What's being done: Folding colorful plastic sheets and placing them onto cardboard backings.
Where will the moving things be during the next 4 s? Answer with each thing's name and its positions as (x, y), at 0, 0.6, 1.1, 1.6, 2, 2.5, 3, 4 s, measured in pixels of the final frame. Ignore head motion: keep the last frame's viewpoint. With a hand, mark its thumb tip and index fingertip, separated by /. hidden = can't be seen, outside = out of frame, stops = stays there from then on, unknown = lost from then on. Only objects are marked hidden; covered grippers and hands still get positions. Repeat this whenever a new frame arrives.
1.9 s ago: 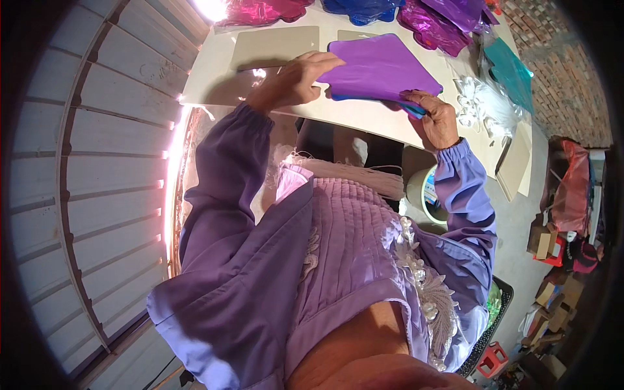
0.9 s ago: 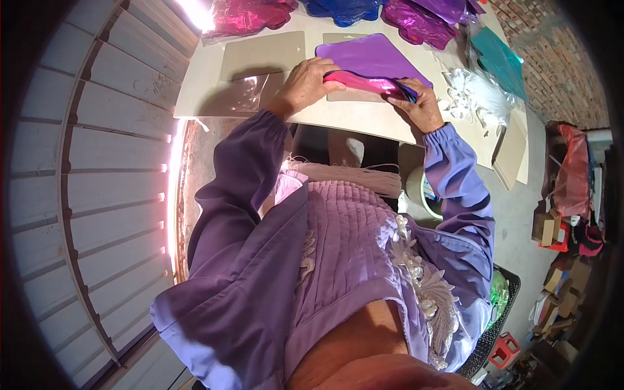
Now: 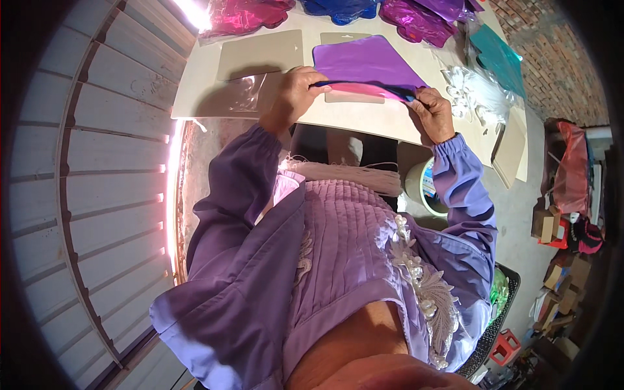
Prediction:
left hand: (329, 90)/(329, 82) (332, 79)/(322, 81) (333, 69)/(321, 74) unknown
right hand: (411, 103)/(412, 99) (412, 95)/(422, 102) (415, 93)/(422, 94) (419, 96)/(427, 96) (418, 95)/(427, 95) (373, 90)/(380, 61) (363, 99)/(374, 61) (397, 78)/(405, 55)

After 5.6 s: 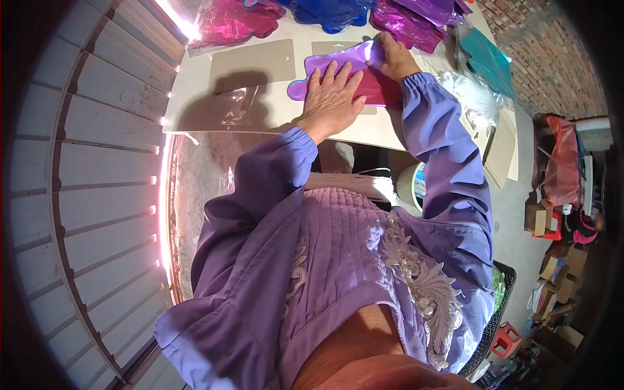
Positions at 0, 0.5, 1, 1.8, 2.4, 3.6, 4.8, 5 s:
stack of purple, blue and pink foil sheets: (359, 74) (361, 76) (361, 77) (367, 84) (355, 92) (358, 100) (362, 97) (365, 98)
right hand: (373, 59)/(382, 51) (369, 61)/(371, 45) (372, 64)/(372, 53) (393, 83)/(388, 80) (396, 95)/(388, 90) (400, 102)/(394, 97) (394, 110)/(393, 104) (398, 112)/(394, 103)

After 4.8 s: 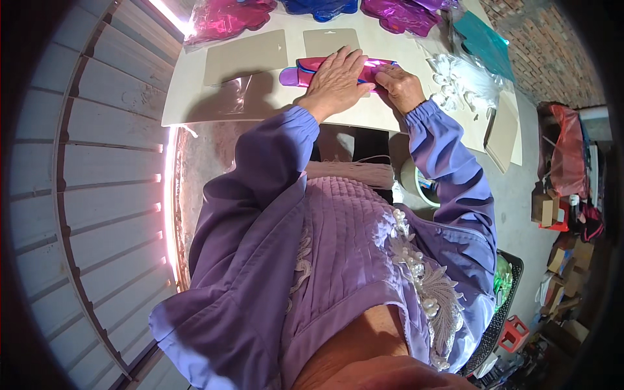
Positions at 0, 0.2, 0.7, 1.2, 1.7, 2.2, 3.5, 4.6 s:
stack of purple, blue and pink foil sheets: (347, 73) (351, 74) (342, 79) (334, 78) (386, 64) (357, 80) (344, 81) (340, 98)
left hand: (373, 84)/(364, 53) (374, 84)/(366, 55) (356, 86)/(352, 60) (335, 88)/(326, 60) (382, 74)/(375, 48) (352, 86)/(355, 62) (351, 84)/(349, 69) (336, 95)/(343, 87)
right hand: (381, 83)/(379, 78) (386, 86)/(381, 77) (351, 88)/(357, 58) (343, 88)/(348, 59) (409, 87)/(416, 60) (375, 71)/(373, 60) (364, 60)/(360, 50) (366, 104)/(349, 93)

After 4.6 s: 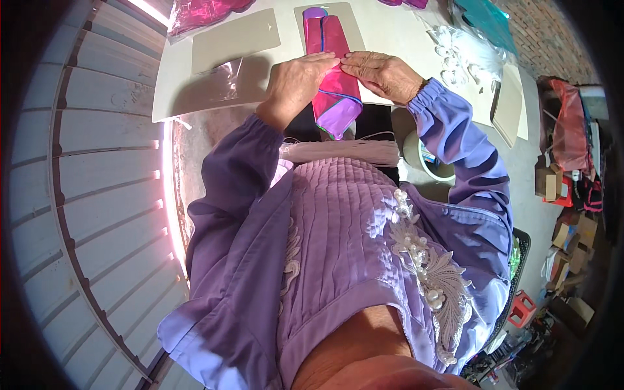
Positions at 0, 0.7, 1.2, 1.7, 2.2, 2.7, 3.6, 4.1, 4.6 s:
stack of purple, blue and pink foil sheets: (334, 72) (329, 60) (333, 50) (334, 32) (324, 20) (327, 18) outside outside outside
left hand: (329, 69)/(337, 59) (312, 69)/(331, 61) (316, 65)/(329, 54) (311, 59)/(317, 51) (318, 39)/(306, 35) (318, 15)/(296, 17) outside outside outside
right hand: (365, 78)/(344, 66) (357, 74)/(342, 65) (358, 59)/(345, 55) (356, 50)/(353, 50) (349, 35)/(356, 37) (351, 32)/(355, 30) outside outside outside

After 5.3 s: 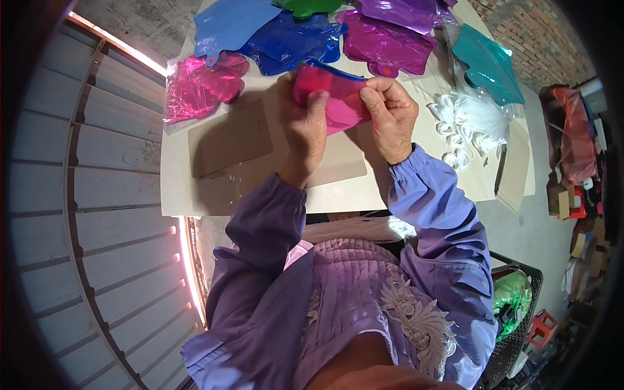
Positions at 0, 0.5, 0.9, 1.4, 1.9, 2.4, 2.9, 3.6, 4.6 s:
stack of purple, blue and pink foil sheets: (335, 97) (332, 109) (312, 180) (303, 215) (308, 206) (316, 198) (315, 201) (318, 213) (312, 209)
left hand: (317, 83)/(306, 78) (346, 108)/(335, 93) (299, 194)/(304, 189) (292, 240)/(296, 236) (305, 227)/(301, 222) (310, 211)/(296, 211) (310, 217)/(298, 212) (314, 229)/(301, 223) (313, 203)/(300, 184)
right hand: (363, 92)/(362, 83) (356, 105)/(357, 96) (339, 184)/(335, 178) (335, 224)/(320, 222) (334, 215)/(332, 213) (340, 209)/(342, 207) (340, 212)/(344, 206) (350, 220)/(351, 218) (310, 222)/(307, 184)

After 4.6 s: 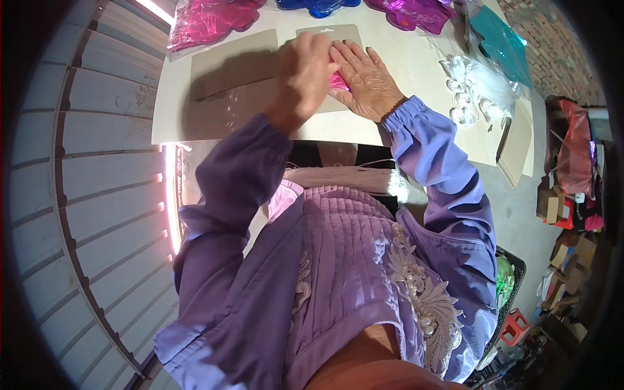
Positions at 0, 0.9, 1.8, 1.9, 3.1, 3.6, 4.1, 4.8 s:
stack of purple, blue and pink foil sheets: (338, 74) (358, 69) (355, 75) (354, 77) (342, 87) (342, 87) (345, 87) (328, 92)
left hand: (343, 62)/(331, 45) (366, 83)/(358, 55) (353, 106)/(357, 79) (353, 107)/(360, 87) (337, 95)/(329, 86) (331, 95)/(324, 76) (326, 90)/(339, 66) (313, 92)/(312, 59)
right hand: (332, 91)/(336, 50) (380, 92)/(381, 83) (376, 97)/(376, 94) (375, 98)/(376, 95) (371, 97)/(369, 88) (367, 100)/(371, 95) (367, 103)/(370, 95) (329, 138)/(340, 83)

